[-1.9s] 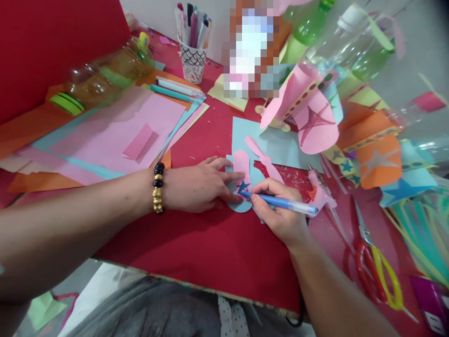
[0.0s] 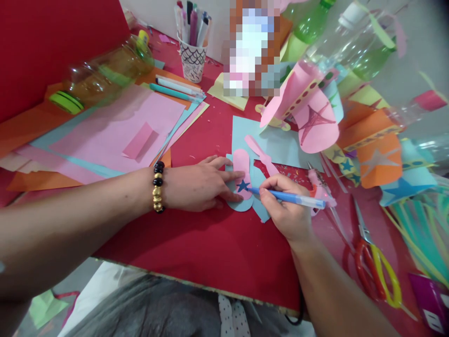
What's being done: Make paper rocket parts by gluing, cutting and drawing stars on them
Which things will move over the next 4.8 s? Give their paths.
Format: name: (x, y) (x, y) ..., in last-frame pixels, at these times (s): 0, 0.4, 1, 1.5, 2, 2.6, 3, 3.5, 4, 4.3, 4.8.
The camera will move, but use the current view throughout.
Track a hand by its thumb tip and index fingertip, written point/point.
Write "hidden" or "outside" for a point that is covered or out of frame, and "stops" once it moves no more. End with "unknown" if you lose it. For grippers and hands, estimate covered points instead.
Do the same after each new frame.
blue pen: (286, 197) (285, 198) (288, 198) (287, 198) (289, 198) (289, 198) (293, 199) (297, 199) (311, 192) (319, 189) (309, 191)
left hand: (219, 198)/(242, 203) (219, 198)/(242, 203) (219, 198)/(242, 203) (219, 198)/(241, 203) (219, 199)/(241, 203) (220, 198)/(241, 203) (220, 199)/(242, 204) (220, 199)/(242, 203) (220, 198)/(242, 203) (222, 192)/(245, 200) (236, 158)/(239, 143)
right hand: (261, 190)/(261, 194) (261, 191)/(261, 194) (264, 192)/(263, 196) (263, 192)/(262, 196) (264, 191)/(263, 195) (265, 192)/(264, 196) (267, 192)/(267, 197) (268, 190)/(268, 195) (288, 177)/(283, 177) (300, 172)/(292, 168) (295, 172)/(283, 165)

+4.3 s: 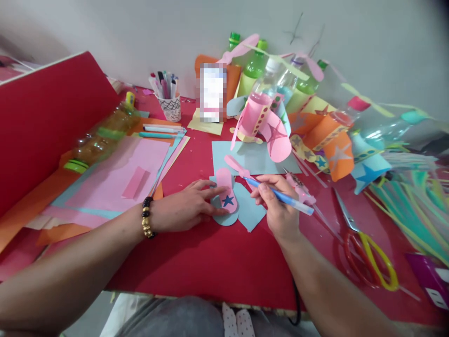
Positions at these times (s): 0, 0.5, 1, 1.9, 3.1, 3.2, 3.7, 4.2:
blue pen: (279, 196) (274, 199) (262, 197) (276, 275) (269, 287) (262, 284) (262, 280) (259, 292)
pink paper strip with blue stars: (226, 190) (222, 193) (223, 205) (231, 256) (236, 269) (230, 265) (231, 260) (224, 262)
left hand: (209, 212)/(229, 215) (214, 181)/(215, 168) (214, 187)/(222, 182) (216, 241)/(217, 247) (232, 272)/(228, 266) (229, 272)/(226, 265) (225, 262)/(226, 261) (222, 255)/(224, 257)
right hand: (262, 185)/(258, 182) (258, 186)/(250, 180) (247, 187)/(244, 181) (259, 264)/(264, 259) (248, 272)/(245, 266) (243, 270)/(240, 265) (239, 268)/(239, 259) (235, 280)/(235, 270)

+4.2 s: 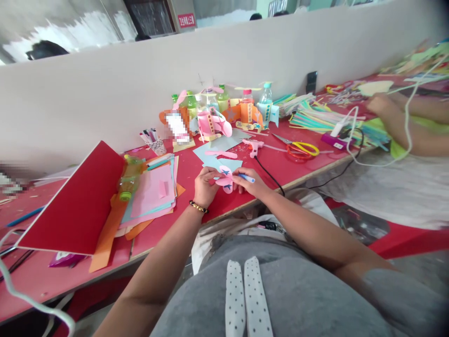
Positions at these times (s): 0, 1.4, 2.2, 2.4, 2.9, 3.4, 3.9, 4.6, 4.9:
left hand: (223, 178)/(225, 178) (222, 181)/(225, 178) (220, 183)/(223, 180) (212, 176)/(213, 170) (221, 190)/(234, 186) (221, 192)/(235, 186) (220, 193)/(236, 189) stops
right hand: (232, 178)/(233, 181) (232, 177)/(235, 183) (236, 178)/(239, 172) (236, 177)/(240, 171) (237, 180)/(239, 176) unknown

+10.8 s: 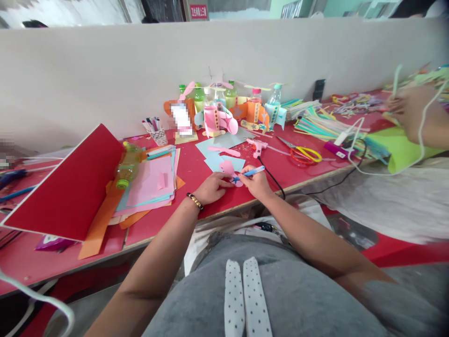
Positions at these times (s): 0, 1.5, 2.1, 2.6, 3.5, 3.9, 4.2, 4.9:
right hand: (239, 175)/(242, 177) (237, 177)/(239, 178) (244, 172)/(246, 175) (240, 175)/(242, 176) (238, 176)/(240, 177) (238, 177)/(240, 178) (241, 174)/(244, 176) (248, 166)/(245, 172)

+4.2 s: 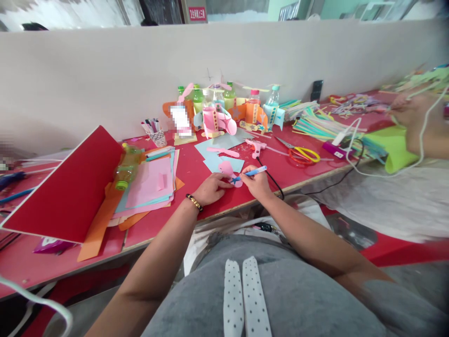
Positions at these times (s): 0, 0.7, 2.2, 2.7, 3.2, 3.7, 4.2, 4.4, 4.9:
right hand: (240, 174)/(243, 176) (247, 167)/(244, 172) (241, 174)/(242, 178) stops

